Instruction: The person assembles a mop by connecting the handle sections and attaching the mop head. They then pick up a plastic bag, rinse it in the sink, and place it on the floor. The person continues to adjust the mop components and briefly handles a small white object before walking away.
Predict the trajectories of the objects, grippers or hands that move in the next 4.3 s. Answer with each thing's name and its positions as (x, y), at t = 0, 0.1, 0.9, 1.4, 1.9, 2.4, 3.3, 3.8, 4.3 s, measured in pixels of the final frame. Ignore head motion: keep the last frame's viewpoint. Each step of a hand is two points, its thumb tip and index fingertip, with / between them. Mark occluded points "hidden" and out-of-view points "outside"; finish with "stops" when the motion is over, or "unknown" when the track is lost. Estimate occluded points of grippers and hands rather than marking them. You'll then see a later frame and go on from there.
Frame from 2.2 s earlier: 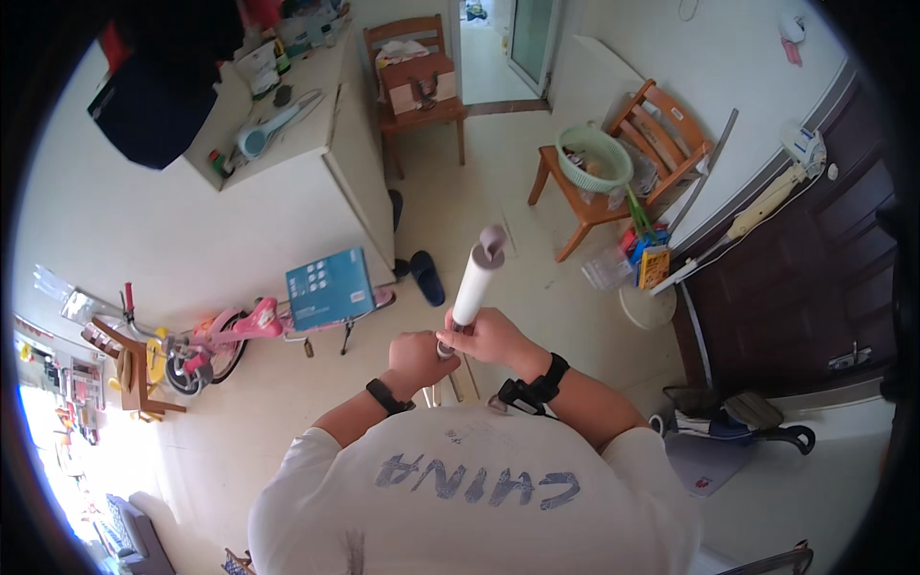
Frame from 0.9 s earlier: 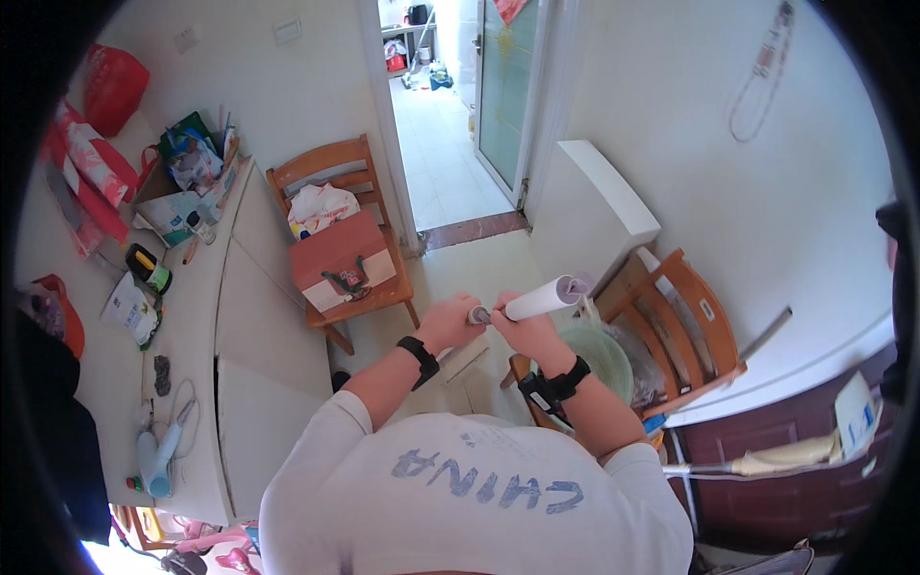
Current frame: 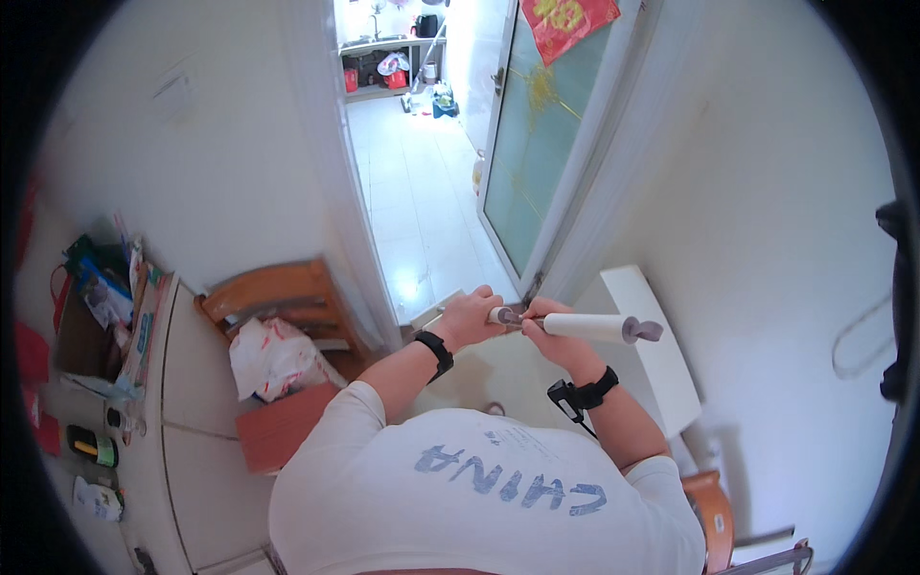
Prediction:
broom with cream grip: (546, 325) (548, 286) (479, 144) (459, 105) (429, 93) (438, 90) (424, 60) (419, 56) (415, 70)
cream long-handled dustpan: (438, 316) (444, 279) (446, 186) (419, 134) (390, 119) (382, 101) (388, 67) stops
left hand: (502, 326)/(495, 318) (507, 288)/(497, 281) (464, 164)/(457, 164) (437, 126)/(434, 123) (363, 99)/(361, 103) (359, 82)/(355, 86) (378, 57)/(375, 59) (382, 56)/(379, 57) (383, 63)/(379, 66)
right hand: (525, 327)/(532, 327) (531, 283)/(537, 283) (470, 148)/(475, 147) (451, 106)/(453, 106) (436, 88)/(437, 88) (444, 87)/(443, 86) (431, 55)/(431, 58) (421, 57)/(421, 57) (414, 71)/(415, 71)

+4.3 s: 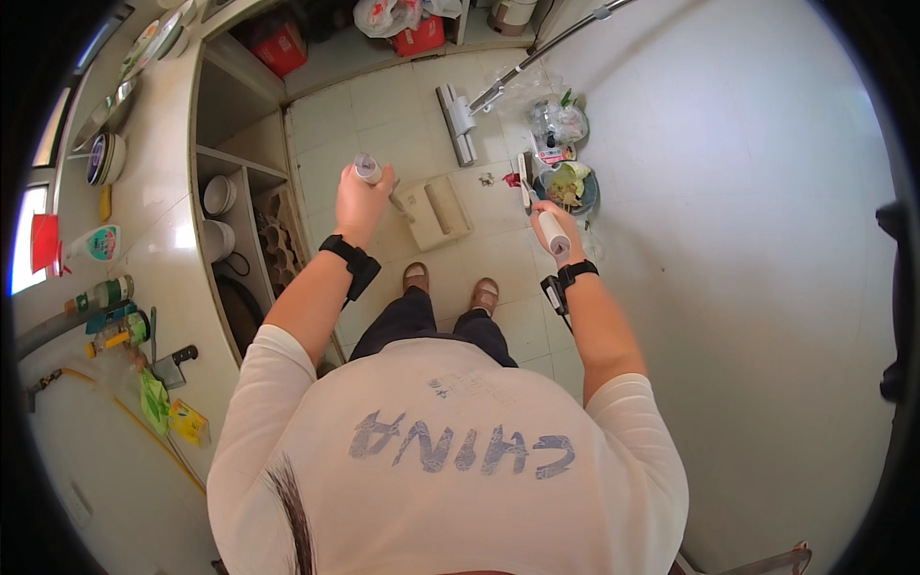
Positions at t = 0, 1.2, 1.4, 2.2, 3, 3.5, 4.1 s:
broom with cream grip: (538, 204) (504, 274) (538, 295) (591, 382) (612, 393) (594, 379) (552, 332)
cream long-handled dustpan: (433, 211) (421, 206) (436, 217) (616, 217) (642, 234) (527, 285) (503, 283)
left hand: (394, 167)/(379, 172) (377, 177)/(373, 173) (404, 188)/(397, 179) (476, 320)/(485, 320) (520, 325)/(535, 322) (505, 310)/(507, 301) (488, 324)/(489, 293)
right hand: (532, 219)/(534, 210) (515, 302)/(515, 301) (542, 338)/(543, 333) (590, 403)/(591, 402) (603, 422)/(606, 418) (601, 383)/(603, 378) (565, 342)/(567, 336)

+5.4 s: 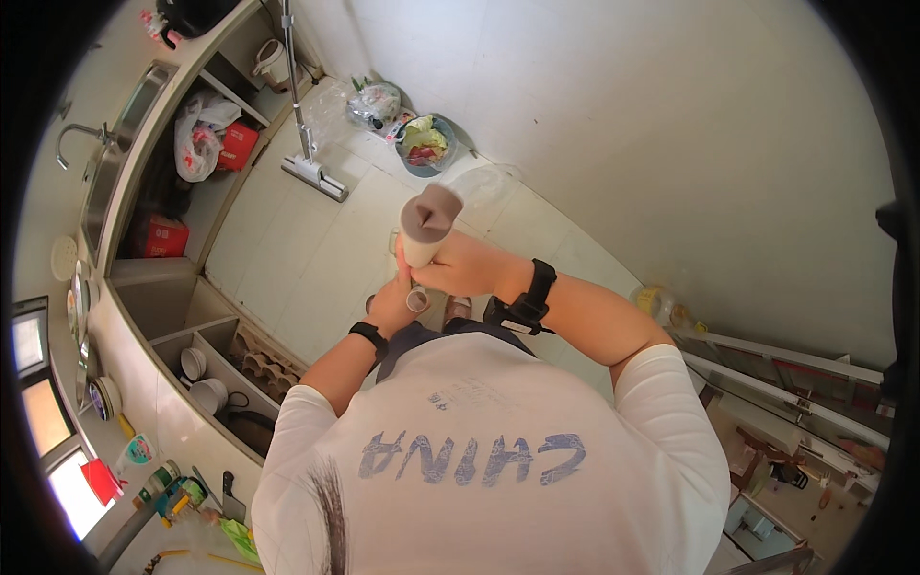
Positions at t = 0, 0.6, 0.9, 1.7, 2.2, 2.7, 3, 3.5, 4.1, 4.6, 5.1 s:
broom with cream grip: (417, 252) (360, 263) (353, 290) (605, 221) (652, 233) (628, 258) (641, 288) (650, 281) (533, 203) (468, 191) (519, 155)
cream long-handled dustpan: (401, 254) (428, 241) (424, 248) (523, 252) (554, 250) (525, 236) (550, 263) (578, 271) (486, 222) (402, 212) (388, 203)
left hand: (427, 298)/(420, 286) (401, 301)/(390, 288) (406, 295)/(396, 279) (448, 264)/(451, 232) (399, 242)/(401, 220) (391, 194)/(398, 181) (443, 170)/(452, 158) (461, 181)/(467, 172) (499, 256)/(507, 218) (387, 215)/(378, 204) (373, 188)/(357, 194)
right hand: (415, 274)/(408, 268) (362, 286)/(354, 279) (356, 308)/(345, 295) (618, 211)/(627, 209) (676, 217)/(678, 219) (654, 258)/(653, 258) (662, 290)/(660, 289) (669, 277)/(668, 278) (547, 187)/(562, 200) (507, 177)/(513, 185) (534, 156)/(538, 158)

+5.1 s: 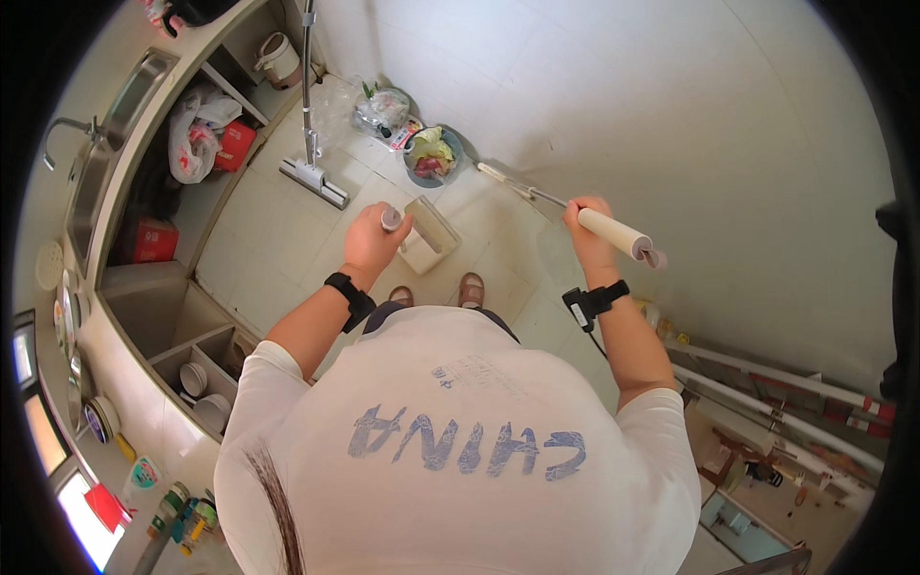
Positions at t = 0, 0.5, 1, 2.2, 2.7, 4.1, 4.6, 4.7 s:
broom with cream grip: (555, 201) (545, 196) (571, 208) (632, 227) (665, 216) (612, 236) (516, 234) (505, 247)
cream long-handled dustpan: (423, 236) (430, 237) (429, 237) (397, 231) (409, 233) (418, 235) (439, 235) (442, 234)
left hand: (409, 220)/(391, 225) (430, 248)/(412, 250) (424, 253)/(412, 249) (397, 259)/(386, 251) (396, 254)/(387, 243) (434, 254)/(424, 246) (469, 270)/(459, 256) (464, 275)/(453, 256)
right hand: (569, 205)/(571, 206) (553, 200)/(555, 204) (580, 202)/(583, 208) (635, 211)/(639, 216) (676, 192)/(672, 200) (611, 213)/(617, 220) (516, 219)/(533, 218) (501, 234)/(520, 233)

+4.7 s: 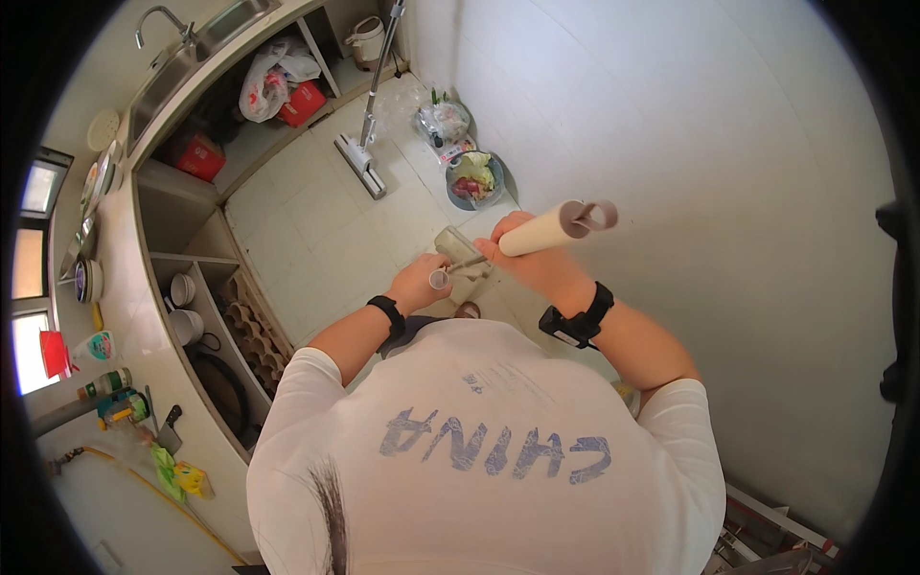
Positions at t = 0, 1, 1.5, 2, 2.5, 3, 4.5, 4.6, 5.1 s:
broom with cream grip: (480, 259) (553, 228) (634, 226) (595, 238) stops
cream long-handled dustpan: (460, 257) (465, 244) (510, 242) stops
sponge mop with steel handle: (379, 65) (379, 65) (379, 65) (379, 65) (379, 65) (405, 11) (329, 114) (327, 118) (278, 100)
left hand: (449, 287)/(447, 267) (474, 264)/(473, 231) (432, 261)/(431, 243) (367, 200)/(370, 187) (311, 164)/(315, 157) (279, 137)/(282, 131) (357, 147)/(369, 130) (359, 156)/(367, 149) (301, 122)/(298, 121)
right hand: (481, 244)/(500, 250) (578, 210)/(591, 206) (672, 214)/(680, 198) (701, 125)/(728, 102) (412, 73)/(429, 66) (391, 13)/(428, 8) (296, 83)/(309, 84) (282, 85)/(299, 84) (249, 80)/(263, 73)

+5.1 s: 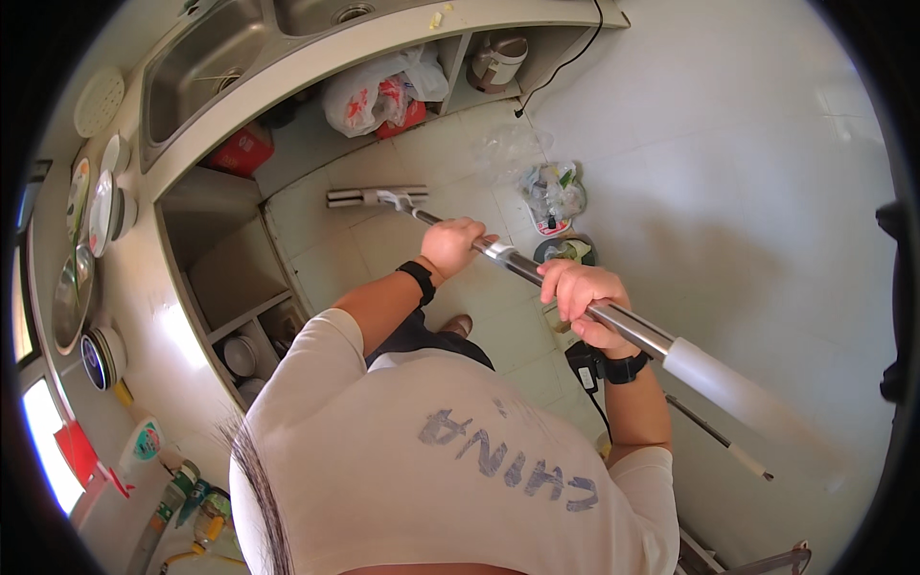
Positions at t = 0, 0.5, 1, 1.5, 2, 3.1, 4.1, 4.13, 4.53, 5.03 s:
sponge mop with steel handle: (510, 259) (493, 270) (528, 275) (600, 414) (620, 468) (669, 490) (681, 473) (679, 474) (682, 484) (682, 484)
left hand: (483, 239)/(479, 237) (445, 247)/(447, 241) (471, 242)/(467, 242) (552, 366)/(551, 364) (576, 426)/(574, 424) (631, 451)/(627, 448) (588, 404)/(586, 390) (586, 400)/(583, 386) (530, 349)/(531, 335) (479, 280)/(472, 267)
right hand: (571, 332)/(586, 321) (541, 332)/(549, 332) (572, 334)/(582, 335) (627, 468)/(634, 466) (647, 511)/(649, 512) (694, 508)/(697, 508) (697, 457)/(703, 456) (693, 453)/(698, 451) (623, 394)/(622, 386) (578, 279)/(576, 277)

